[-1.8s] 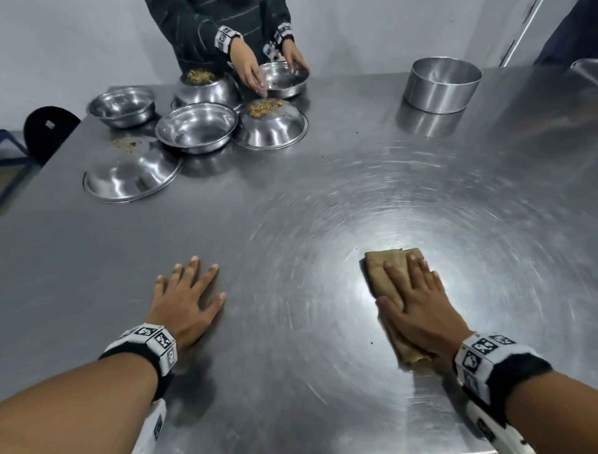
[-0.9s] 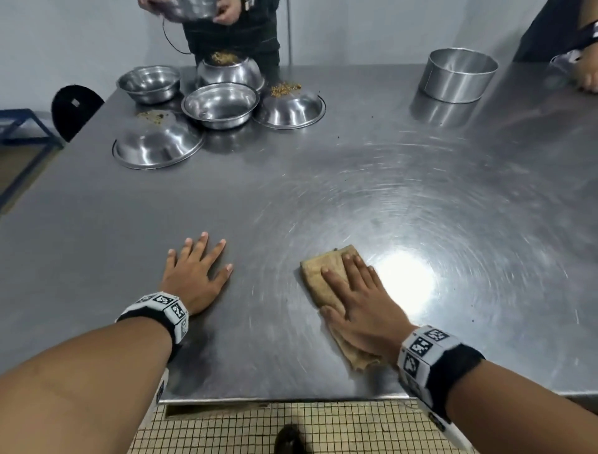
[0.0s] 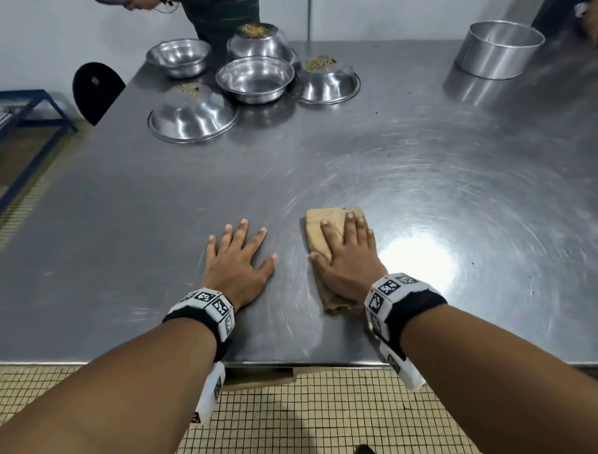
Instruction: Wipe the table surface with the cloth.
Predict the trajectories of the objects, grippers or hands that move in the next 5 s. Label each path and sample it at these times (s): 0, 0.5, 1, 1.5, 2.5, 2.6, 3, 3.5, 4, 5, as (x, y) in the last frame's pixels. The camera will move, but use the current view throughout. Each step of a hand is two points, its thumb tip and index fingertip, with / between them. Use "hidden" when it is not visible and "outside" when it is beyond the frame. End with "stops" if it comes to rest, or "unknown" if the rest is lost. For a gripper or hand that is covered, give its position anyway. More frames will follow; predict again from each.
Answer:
folded tan cloth: (338, 256) (399, 303) (402, 269) (450, 332) (469, 285) (468, 297) (558, 344) (568, 279) (553, 318) outside
left hand: (271, 255)/(261, 226) (277, 275)/(269, 244) (284, 279)/(274, 245) (339, 285)/(322, 253) (404, 271)/(386, 239) (405, 271)/(386, 239) (415, 277)/(395, 246) (472, 275)/(445, 243) (471, 273)/(445, 240) (532, 271)/(500, 237)
right hand: (316, 250)/(329, 218) (376, 297)/(387, 257) (376, 258)/(393, 228) (429, 336)/(427, 286) (446, 278)/(448, 242) (447, 290)/(447, 252) (527, 337)/(525, 289) (538, 264)/(549, 233) (527, 310)/(523, 266) outside

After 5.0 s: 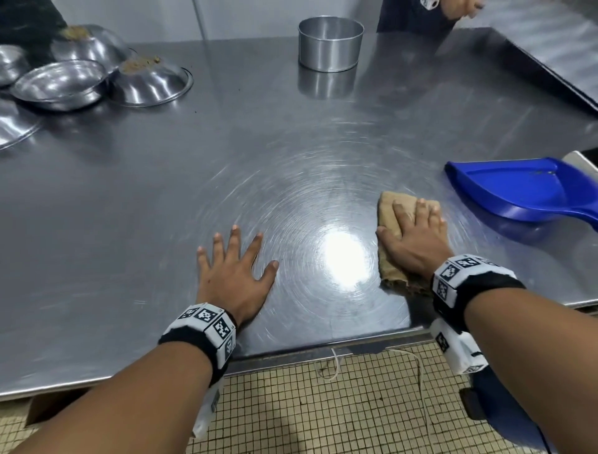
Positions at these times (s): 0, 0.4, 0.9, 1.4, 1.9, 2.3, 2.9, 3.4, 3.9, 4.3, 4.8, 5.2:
folded tan cloth: (409, 242) (342, 288) (474, 280) (411, 235) (410, 279) (420, 243) (310, 288) (375, 253) (305, 230) (319, 260) (318, 210) (241, 230)
left hand: (274, 260)/(258, 229) (275, 260)/(257, 230) (318, 256)/(297, 227) (321, 253)/(300, 223) (308, 265)/(294, 233) (238, 258)/(228, 228) (237, 256)/(227, 226) (237, 254)/(228, 225) (237, 254)/(229, 224) (208, 257)/(206, 228) (167, 251)/(168, 223) (165, 248)/(164, 218)
right hand: (381, 228)/(398, 202) (316, 283)/(322, 244) (447, 269)/(453, 233) (388, 223)/(398, 196) (386, 269)/(389, 231) (395, 227)/(409, 202) (281, 287)/(288, 247) (349, 242)/(365, 213) (275, 221)/(290, 193) (291, 255)/(297, 219) (286, 200)/(305, 176) (205, 226)/(221, 193)

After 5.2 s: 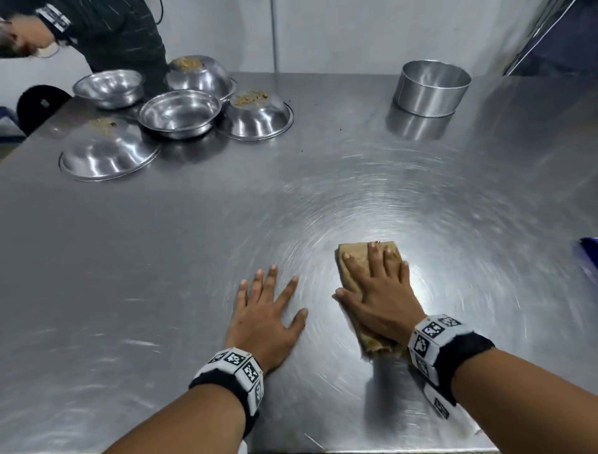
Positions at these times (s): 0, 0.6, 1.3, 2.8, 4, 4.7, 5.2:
folded tan cloth: (376, 295) (440, 325) (394, 376) (288, 430) (230, 417) (267, 366) (161, 414)
left hand: (303, 308)/(295, 271) (294, 314)/(287, 276) (291, 311)/(286, 278) (160, 367)/(162, 326) (160, 368)/(162, 326) (90, 369)/(91, 328) (92, 368)/(91, 328)
right hand: (339, 286)/(349, 249) (405, 309)/(415, 275) (359, 372)/(361, 320) (261, 416)/(275, 358) (195, 403)/(215, 350) (235, 343)/(264, 307) (126, 399)/(152, 346)

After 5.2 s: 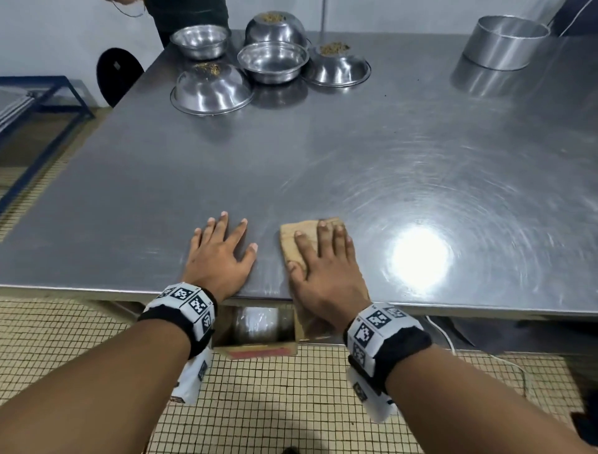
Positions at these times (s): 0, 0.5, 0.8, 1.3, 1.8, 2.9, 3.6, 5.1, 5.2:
folded tan cloth: (318, 275) (369, 302) (462, 298) (428, 281) (419, 303) (398, 287) (354, 282) (474, 278) (485, 276)
left hand: (252, 244)/(243, 217) (313, 262)/(305, 236) (335, 262)/(326, 235) (337, 261)/(331, 232) (337, 259)/(330, 233) (321, 262)/(310, 232) (296, 256)/(287, 227) (332, 244)/(322, 218) (346, 243)/(336, 217)
right hand: (294, 259)/(302, 227) (351, 303)/(352, 264) (441, 286)/(443, 251) (399, 264)/(398, 231) (385, 312)/(382, 266) (365, 318)/(368, 260) (315, 288)/(321, 245) (450, 276)/(452, 240) (458, 270)/(460, 236)

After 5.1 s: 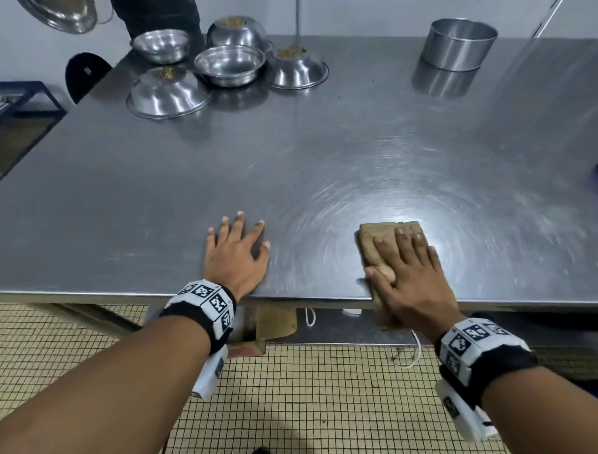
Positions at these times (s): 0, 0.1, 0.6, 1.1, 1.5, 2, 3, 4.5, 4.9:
folded tan cloth: (397, 271) (409, 269) (390, 245) (425, 278) (482, 261) (449, 247) (574, 251) outside outside
left hand: (267, 242)/(260, 217) (279, 240)/(273, 216) (322, 239)/(312, 213) (336, 239)/(326, 215) (397, 240)/(382, 215) (399, 238)/(382, 213) (467, 227)/(445, 205) (520, 222)/(498, 200) (521, 223)/(499, 198)
right hand: (373, 270)/(381, 236) (382, 264)/(390, 231) (360, 233)/(375, 207) (401, 282)/(401, 244) (456, 254)/(461, 224) (420, 234)/(429, 208) (550, 238)/(548, 213) outside (592, 221)/(591, 198)

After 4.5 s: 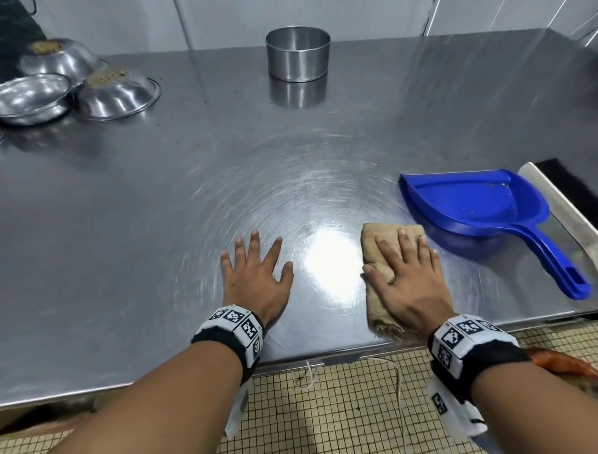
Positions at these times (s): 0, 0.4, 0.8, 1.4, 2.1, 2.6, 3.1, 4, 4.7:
folded tan cloth: (396, 278) (386, 262) (369, 293) (431, 286) (370, 280) (378, 239) (357, 232) (367, 182) (277, 221)
left hand: (288, 262)/(276, 235) (290, 262)/(278, 233) (289, 261)/(277, 234) (305, 246)/(295, 223) (293, 235)/(291, 211) (283, 224)/(281, 202) (282, 222)/(280, 201) (213, 199)/(208, 181) (215, 199)/(207, 179)
right hand: (368, 267)/(381, 236) (356, 251)/(371, 221) (340, 290)/(348, 250) (406, 274)/(420, 240) (351, 278)/(354, 240) (357, 226)/(370, 201) (335, 228)/(341, 197) (348, 168)/(365, 153) (256, 220)/(260, 194)

